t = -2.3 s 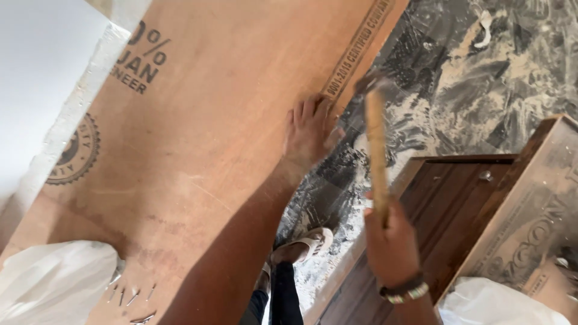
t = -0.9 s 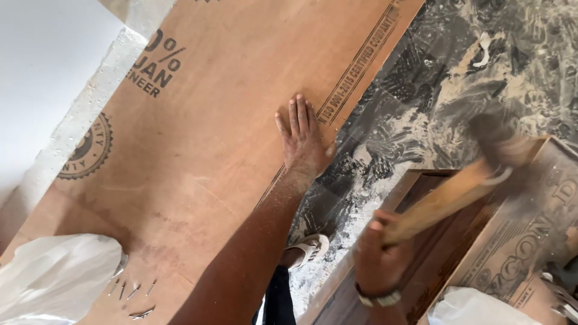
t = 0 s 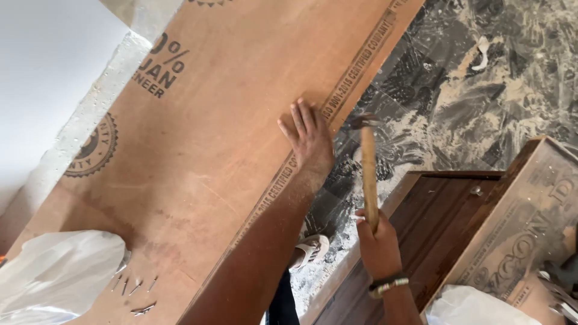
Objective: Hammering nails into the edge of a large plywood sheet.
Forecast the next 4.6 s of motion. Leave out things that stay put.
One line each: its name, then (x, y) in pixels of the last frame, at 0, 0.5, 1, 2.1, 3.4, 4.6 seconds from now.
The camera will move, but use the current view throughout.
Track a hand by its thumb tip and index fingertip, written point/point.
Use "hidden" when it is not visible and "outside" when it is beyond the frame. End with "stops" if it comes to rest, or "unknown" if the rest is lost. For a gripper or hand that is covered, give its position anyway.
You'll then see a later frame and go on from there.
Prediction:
wooden-handled hammer: (369, 176) (376, 204) (379, 220) (372, 236) (397, 151) (436, 121)
small steel nail: hidden hidden hidden hidden (354, 95) (379, 87)
left hand: (309, 139)/(310, 101) (267, 210)/(258, 187) outside/(108, 294) (141, 312)/(132, 310) (355, 93)/(355, 88) (381, 93)/(380, 87)

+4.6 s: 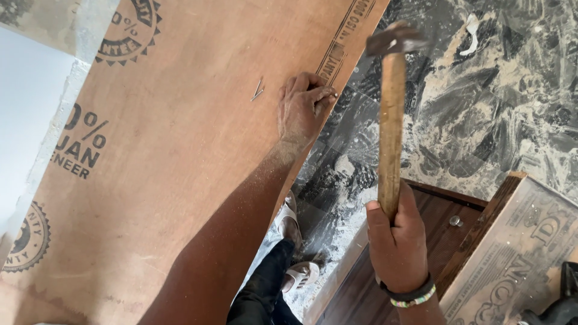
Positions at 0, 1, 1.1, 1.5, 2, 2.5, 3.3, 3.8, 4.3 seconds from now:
wooden-handled hammer: (391, 135) (335, 174) (351, 178) (385, 187) (358, 173) (364, 156) (367, 155) (373, 142) (379, 150)
left hand: (334, 102)/(333, 95) (323, 130)/(298, 85) (321, 131)/(297, 87) (318, 130)/(296, 88) (323, 134)/(296, 85) (322, 130)/(286, 88) (320, 130)/(286, 90) (322, 133)/(287, 93) (322, 137)/(287, 96)
right hand: (372, 203)/(374, 189) (335, 179)/(321, 188) (347, 181)/(332, 185) (375, 185)/(362, 188) (347, 201)/(343, 200) (354, 188)/(357, 184) (356, 186)/(356, 189) (359, 185)/(361, 183) (359, 201)/(359, 190)

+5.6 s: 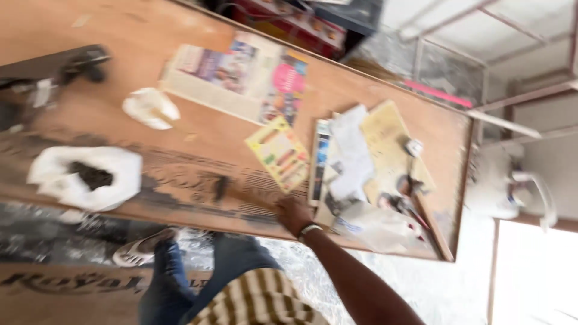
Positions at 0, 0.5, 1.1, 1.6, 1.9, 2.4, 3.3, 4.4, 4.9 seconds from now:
wooden-handled hammer: (253, 199) (122, 308) (122, 308) (122, 308) (122, 308) (122, 308) (122, 308) (122, 308) outside
right hand: (277, 212)/(277, 203) (323, 121)/(326, 120) (187, 101)/(185, 87) unknown

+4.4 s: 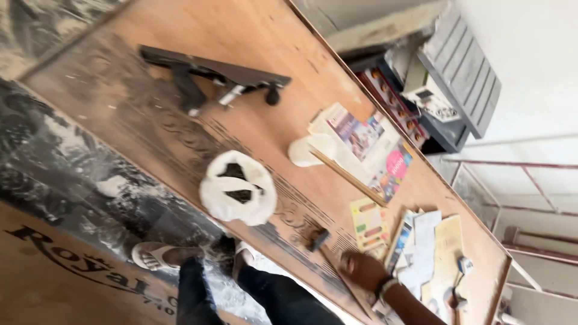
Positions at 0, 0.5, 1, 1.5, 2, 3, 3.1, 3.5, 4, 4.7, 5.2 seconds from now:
wooden-handled hammer: (340, 274) (272, 261) (189, 245) (83, 224) (97, 233) (216, 207) (211, 204) (152, 184) (20, 176) (27, 176) (10, 170)
left hand: (256, 188)/(225, 158) (60, 220)/outside (71, 238)/outside (71, 248)/outside (69, 256)/outside outside outside outside outside outside outside

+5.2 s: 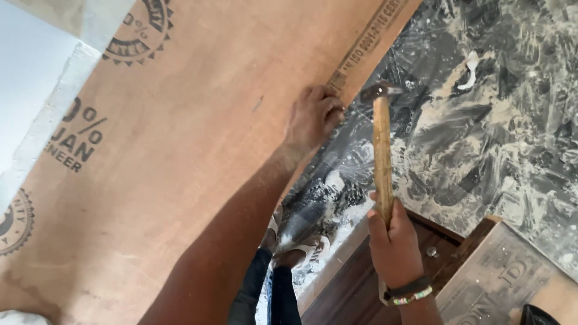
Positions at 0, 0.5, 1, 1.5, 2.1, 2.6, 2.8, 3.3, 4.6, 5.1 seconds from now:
wooden-handled hammer: (383, 167) (418, 145) (382, 137) (359, 161) (375, 150) (413, 162) (356, 152) (351, 164) (390, 240) (350, 242)
left hand: (342, 121)/(337, 100) (337, 131)/(304, 90) (335, 130)/(304, 91) (338, 134)/(305, 94) (338, 134)/(305, 94) (335, 134)/(305, 94) (335, 133)/(304, 95) (336, 134)/(305, 98) (288, 155)/(287, 135) (289, 155)/(284, 141)
right hand: (371, 210)/(373, 194) (382, 207)/(386, 189) (379, 201)/(380, 188) (369, 207)/(369, 196) (370, 200)/(372, 191) (369, 200)/(368, 192) (355, 196)/(353, 189) (351, 200)/(354, 199) (387, 233)/(375, 230) (349, 260)/(340, 265)

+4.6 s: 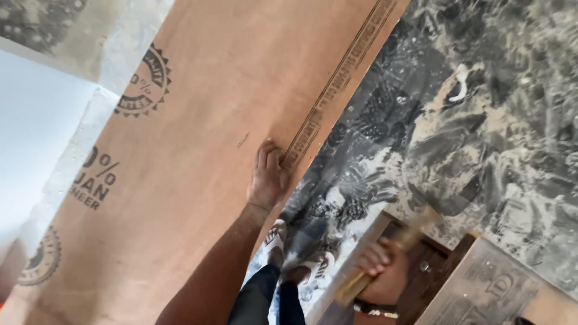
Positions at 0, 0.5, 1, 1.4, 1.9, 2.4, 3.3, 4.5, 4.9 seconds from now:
wooden-handled hammer: (393, 248) (357, 252) (399, 259) (363, 159) (393, 181) (406, 163) (425, 99) (455, 123) (421, 118)
small steel nail: (243, 140) (243, 140) (256, 171) (311, 117) (393, 35) (394, 30) (382, 36) hidden hidden
left hand: (285, 172)/(283, 154) (286, 172)/(281, 160) (256, 174)/(251, 172) (323, 117)/(324, 118) (361, 75)/(360, 69) (371, 73)/(370, 67) (371, 77)/(370, 72) (364, 100)/(337, 60) (363, 101)/(337, 64)
right hand: (390, 241)/(377, 238) (356, 270)/(349, 275) (386, 274)/(383, 281) (356, 156)/(349, 153) (384, 203)/(379, 196) (402, 190)/(394, 183) (412, 149)/(413, 145) (402, 157)/(400, 164) (394, 151)/(394, 148)

